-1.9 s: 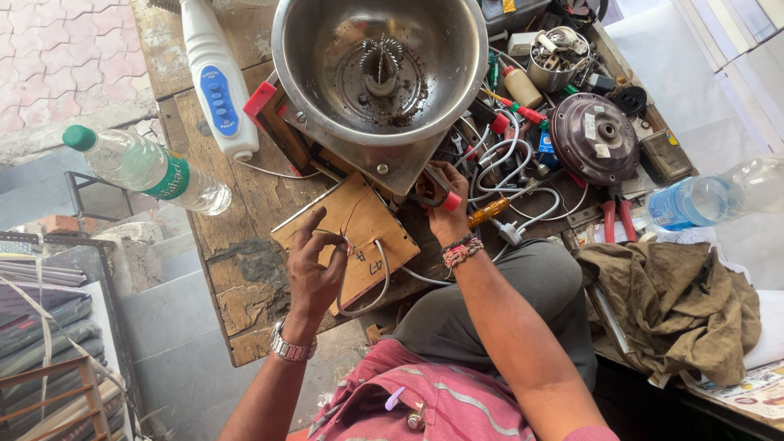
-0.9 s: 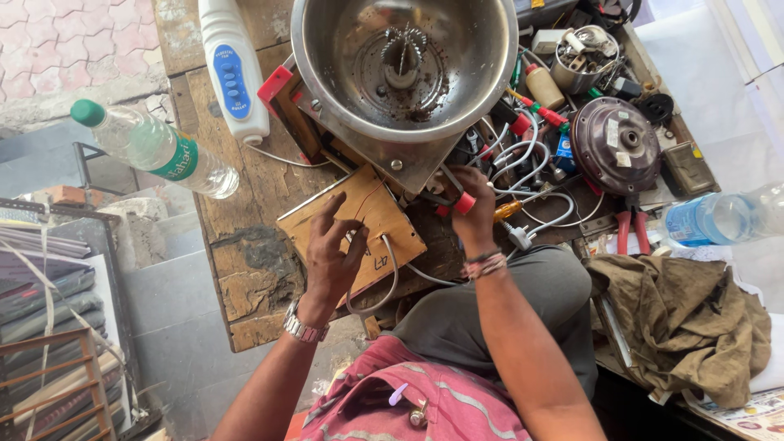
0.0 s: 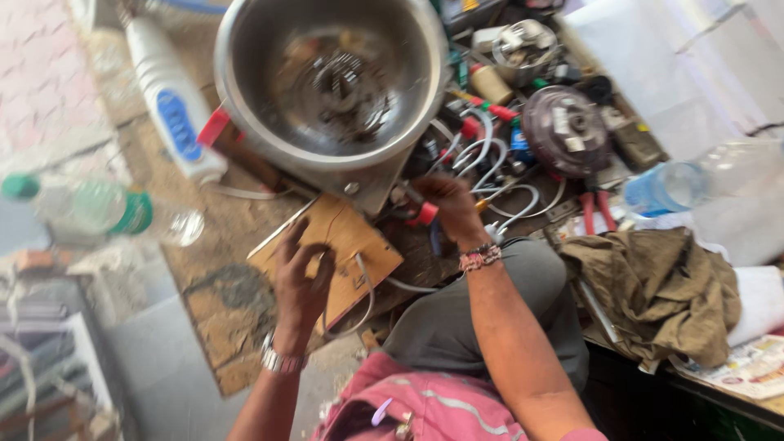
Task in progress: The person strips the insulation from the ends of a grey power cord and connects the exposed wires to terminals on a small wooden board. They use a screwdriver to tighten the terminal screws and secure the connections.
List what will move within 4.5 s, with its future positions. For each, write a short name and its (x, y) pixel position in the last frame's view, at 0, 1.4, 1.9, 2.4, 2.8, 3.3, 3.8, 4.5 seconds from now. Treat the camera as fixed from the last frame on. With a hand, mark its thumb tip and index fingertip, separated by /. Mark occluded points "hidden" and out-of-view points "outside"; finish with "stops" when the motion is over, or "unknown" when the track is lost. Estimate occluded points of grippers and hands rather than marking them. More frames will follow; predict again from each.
grey power cord: (364, 318) (376, 312) (380, 312) (376, 313) (381, 315) (383, 313) stops
left hand: (332, 254)/(327, 248) (366, 244)/(364, 236) (367, 244)/(366, 236) (372, 251)/(370, 250) (377, 252)/(375, 256) (376, 261)/(381, 257) stops
right hand: (413, 194)/(404, 187) (394, 209)/(390, 205) (375, 257)/(368, 244) (394, 258)/(392, 247) (393, 258)/(394, 251) (390, 259)/(390, 249) (391, 259)/(391, 250) (395, 248)/(389, 257)

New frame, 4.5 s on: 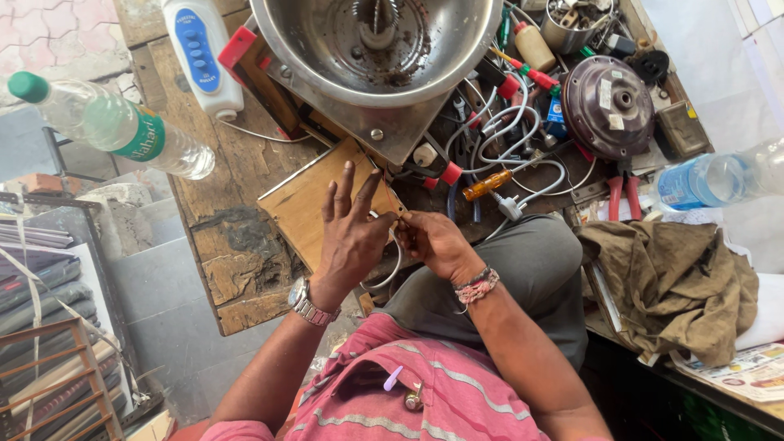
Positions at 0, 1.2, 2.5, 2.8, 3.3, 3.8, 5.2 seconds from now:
left hand: (386, 225)/(390, 222) (383, 223)/(392, 217) (380, 214)/(388, 210) (379, 211)/(390, 205) (378, 206)/(389, 196) (376, 202)/(385, 195) (377, 199)/(381, 197)
right hand: (406, 213)/(398, 221) (404, 228)/(399, 219) (401, 216)/(397, 212) (401, 216)/(403, 209) (399, 207)/(400, 199) (399, 203)/(400, 193) (399, 203)/(401, 190)

